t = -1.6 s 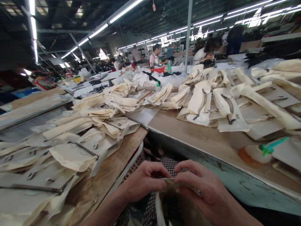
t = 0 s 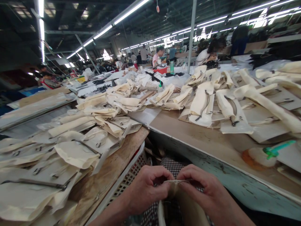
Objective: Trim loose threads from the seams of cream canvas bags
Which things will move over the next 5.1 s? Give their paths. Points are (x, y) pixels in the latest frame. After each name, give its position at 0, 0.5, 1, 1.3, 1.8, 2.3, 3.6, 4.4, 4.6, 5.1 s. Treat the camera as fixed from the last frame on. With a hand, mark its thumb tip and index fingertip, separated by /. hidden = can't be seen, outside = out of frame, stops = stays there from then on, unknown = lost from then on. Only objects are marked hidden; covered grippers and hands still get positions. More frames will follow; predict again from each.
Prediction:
cream canvas bag: (180, 204) (181, 203) (180, 204) (180, 204) (180, 208) (185, 211) (184, 204) (183, 213) (183, 213) (185, 211)
left hand: (168, 188)/(175, 190) (172, 183)/(176, 187) (173, 183)/(174, 187) (174, 184)/(174, 189) (174, 187)/(177, 193) (177, 190)/(179, 195) (176, 190)/(179, 180) (166, 188)/(171, 188) (164, 189)/(171, 189) (170, 188)/(175, 188)
right hand: (181, 184)/(179, 189) (180, 185)/(179, 186) (179, 183)/(179, 190) (178, 183)/(182, 190) (178, 183)/(181, 191) (182, 186)/(181, 194) (183, 179)/(181, 185) (182, 190)/(175, 190) (181, 192)/(175, 192) (183, 186)/(178, 191)

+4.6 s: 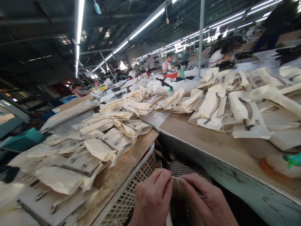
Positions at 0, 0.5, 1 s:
left hand: (169, 180)/(174, 182) (174, 181)/(179, 182) (176, 182)/(181, 185)
right hand: (184, 186)/(178, 185) (186, 180)/(182, 186) (191, 186)/(188, 180)

